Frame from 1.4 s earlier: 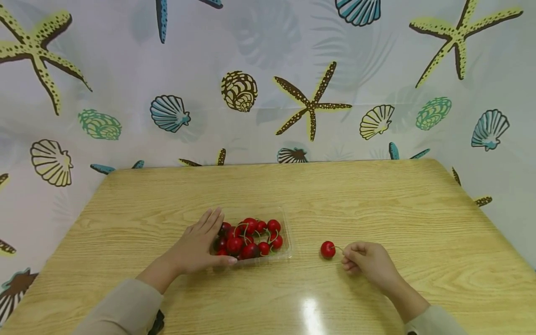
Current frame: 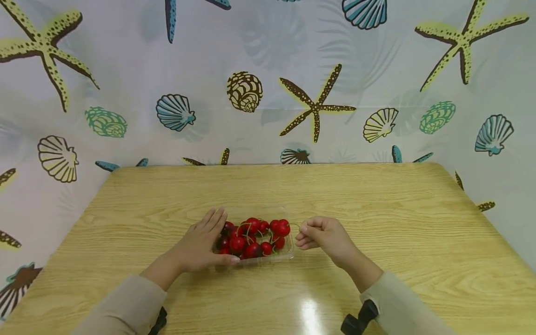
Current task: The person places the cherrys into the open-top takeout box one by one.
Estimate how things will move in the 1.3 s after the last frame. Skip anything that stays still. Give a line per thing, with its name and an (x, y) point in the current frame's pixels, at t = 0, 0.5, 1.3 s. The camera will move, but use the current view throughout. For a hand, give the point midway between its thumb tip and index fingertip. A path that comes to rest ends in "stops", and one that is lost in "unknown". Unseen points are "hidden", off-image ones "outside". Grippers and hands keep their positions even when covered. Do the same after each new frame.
red cherry with stem: (282, 228) (264, 233) (261, 234)
right hand: (282, 224) (266, 225) (264, 224)

